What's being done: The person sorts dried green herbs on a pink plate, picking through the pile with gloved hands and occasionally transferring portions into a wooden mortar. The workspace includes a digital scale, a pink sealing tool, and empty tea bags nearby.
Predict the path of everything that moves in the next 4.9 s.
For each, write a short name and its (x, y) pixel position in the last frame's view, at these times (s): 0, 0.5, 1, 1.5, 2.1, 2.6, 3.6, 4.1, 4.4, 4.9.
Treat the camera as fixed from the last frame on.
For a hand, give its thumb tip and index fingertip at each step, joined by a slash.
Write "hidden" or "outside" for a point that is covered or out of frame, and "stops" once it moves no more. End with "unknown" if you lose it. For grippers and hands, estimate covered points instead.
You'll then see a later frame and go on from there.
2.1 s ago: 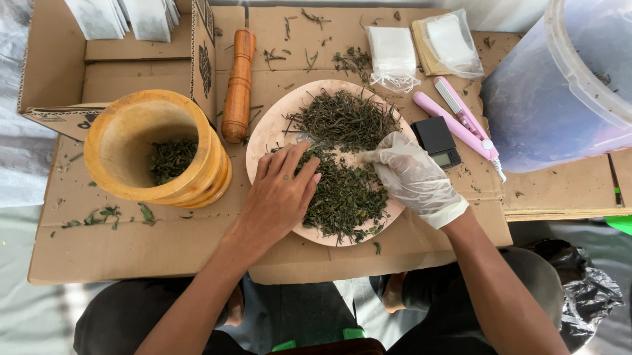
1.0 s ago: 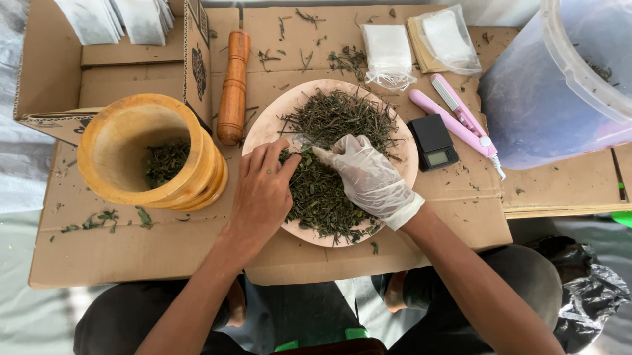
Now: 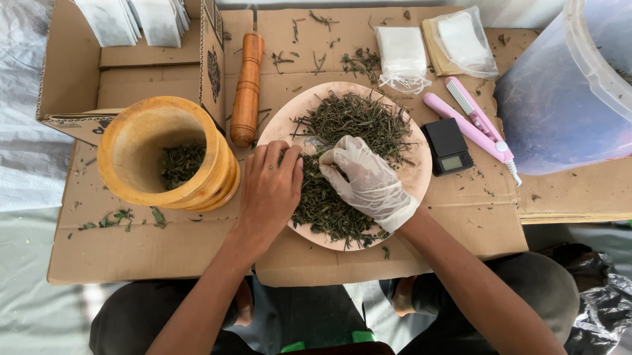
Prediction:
left hand: (297, 161)/(300, 153) (279, 170)/(298, 157) (278, 171)/(299, 158) (281, 171)/(301, 161) (286, 169)/(299, 158) (287, 168)/(300, 157) (301, 167)/(303, 164) (307, 167)/(307, 167) (310, 169)/(308, 171) (305, 169)/(306, 173)
right hand: (324, 169)/(317, 162) (318, 164)/(311, 152) (321, 164)/(318, 161) (360, 127)/(358, 120) (335, 166)/(339, 163) (358, 163)/(354, 162) (334, 170)/(322, 156) (334, 171)/(320, 158) (334, 169)/(319, 157) (332, 177)/(325, 171)

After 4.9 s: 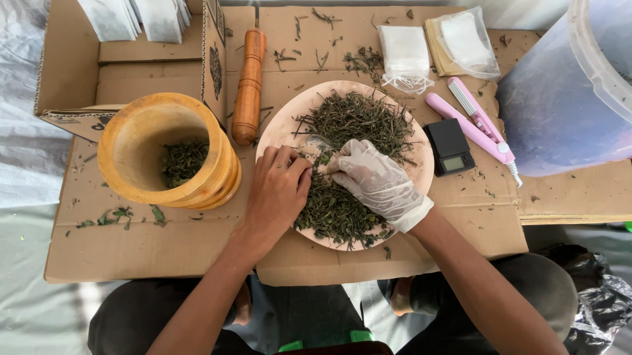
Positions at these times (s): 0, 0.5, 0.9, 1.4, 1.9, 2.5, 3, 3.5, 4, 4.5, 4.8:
pile of dried green herb leaves: (335, 208) (340, 209) (341, 209) (347, 203) (342, 207) (340, 209) (341, 209) (341, 209) (345, 203) stops
left hand: (309, 168)/(310, 172) (322, 167)/(319, 167) (324, 171)/(323, 175) (323, 164)/(327, 162) (333, 175)/(332, 170) (336, 178)/(331, 172) (335, 182)/(330, 180) (335, 179)/(330, 172) (320, 162)/(320, 159) (320, 173)/(325, 167) (325, 194)/(328, 191)
right hand: (335, 176)/(328, 170) (354, 177)/(359, 171) (343, 172)/(335, 168) (379, 132)/(380, 114) (333, 172)/(331, 163) (338, 166)/(337, 164) (340, 168)/(339, 165) (339, 163)/(334, 161) (372, 123)/(373, 124) (365, 184)/(359, 169) (356, 183)/(356, 175)

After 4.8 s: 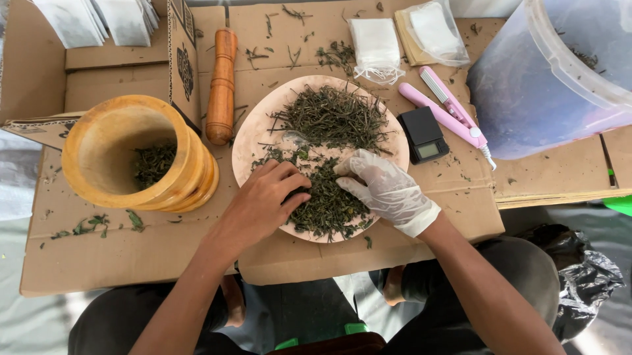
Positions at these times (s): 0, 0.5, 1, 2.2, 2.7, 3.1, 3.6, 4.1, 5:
pile of dried green herb leaves: (325, 199) (322, 194) (326, 193) (328, 197) (329, 197) (329, 192) (334, 189) (332, 192) (326, 194)
left hand: (305, 194)/(308, 191) (304, 202)/(305, 194) (303, 181)/(306, 185) (324, 186)/(325, 165) (324, 179)/(323, 183) (310, 168)/(308, 173) (316, 170)/(291, 196) (304, 166)/(285, 190) (310, 176)/(315, 178)
right hand: (336, 181)/(336, 172) (342, 178)/(340, 172) (338, 175)/(336, 167) (334, 170)/(334, 167) (332, 178)/(330, 172) (340, 170)/(335, 164) (362, 149)/(361, 144) (369, 110)/(376, 85) (335, 184)/(333, 178)

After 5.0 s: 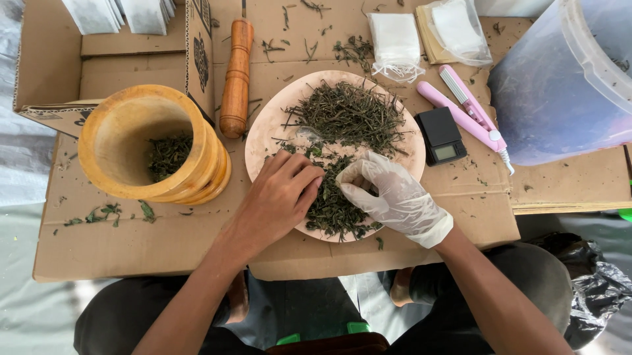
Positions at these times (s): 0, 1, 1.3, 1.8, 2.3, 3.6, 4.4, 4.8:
left hand: (318, 178)/(323, 180) (315, 171)/(321, 172) (328, 183)/(335, 180) (303, 160)/(311, 156) (298, 179)/(303, 170) (304, 169)/(302, 175) (319, 178)/(324, 182) (321, 179)/(324, 182)
right hand: (343, 187)/(342, 181) (351, 160)/(342, 147) (328, 186)/(325, 176) (374, 123)/(386, 101) (351, 182)/(345, 171) (366, 146)/(367, 156) (327, 189)/(320, 177) (323, 192)/(321, 176)

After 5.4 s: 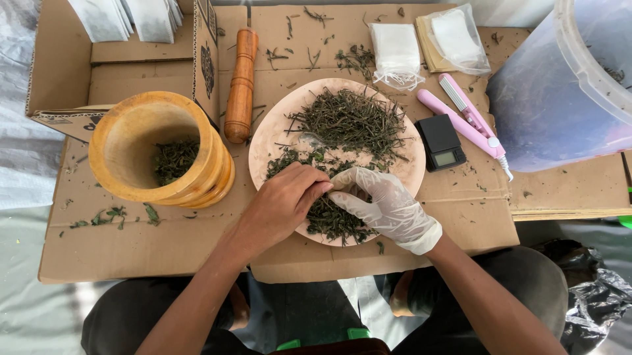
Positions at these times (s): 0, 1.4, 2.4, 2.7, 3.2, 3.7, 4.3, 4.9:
pile of dried green herb leaves: (333, 205) (344, 197) (343, 195) (339, 194) (336, 188) (336, 191) (333, 191) (341, 193)
left hand: (328, 184)/(330, 190) (321, 171)/(320, 171) (313, 169)/(314, 169) (331, 183)/(328, 183) (328, 200)/(318, 197) (316, 191)/(313, 194) (318, 195)/(311, 198) (316, 183)/(314, 185)
right hand: (330, 192)/(327, 181) (366, 151)/(358, 139) (381, 154)/(388, 121) (353, 176)/(347, 166) (350, 179)/(343, 168) (353, 177)/(345, 167) (330, 197)/(326, 192) (357, 163)/(353, 160)

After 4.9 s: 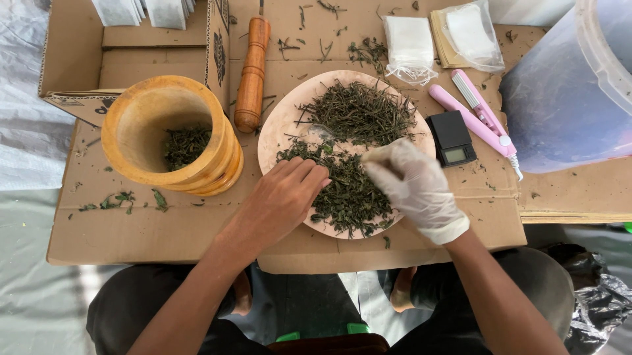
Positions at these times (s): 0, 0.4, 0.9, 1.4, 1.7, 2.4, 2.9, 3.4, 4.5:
pile of dried green herb leaves: (349, 193) (350, 193) (346, 193) (342, 195) (341, 195) (340, 197) (336, 191) stops
left hand: (323, 182)/(322, 185) (308, 176)/(320, 172) (309, 184)/(320, 187) (320, 189)/(318, 191) (321, 181)/(320, 187) (329, 184)/(337, 185) (307, 198)/(298, 193) (298, 182)/(300, 186) (305, 167)/(304, 170)
right hand: (366, 164)/(362, 161) (377, 149)/(380, 144) (364, 164)/(360, 157) (348, 182)/(340, 168) (349, 181)/(340, 168) (344, 188)/(338, 182) (351, 182)/(344, 173) (349, 185)/(340, 176) (349, 185)/(341, 178)

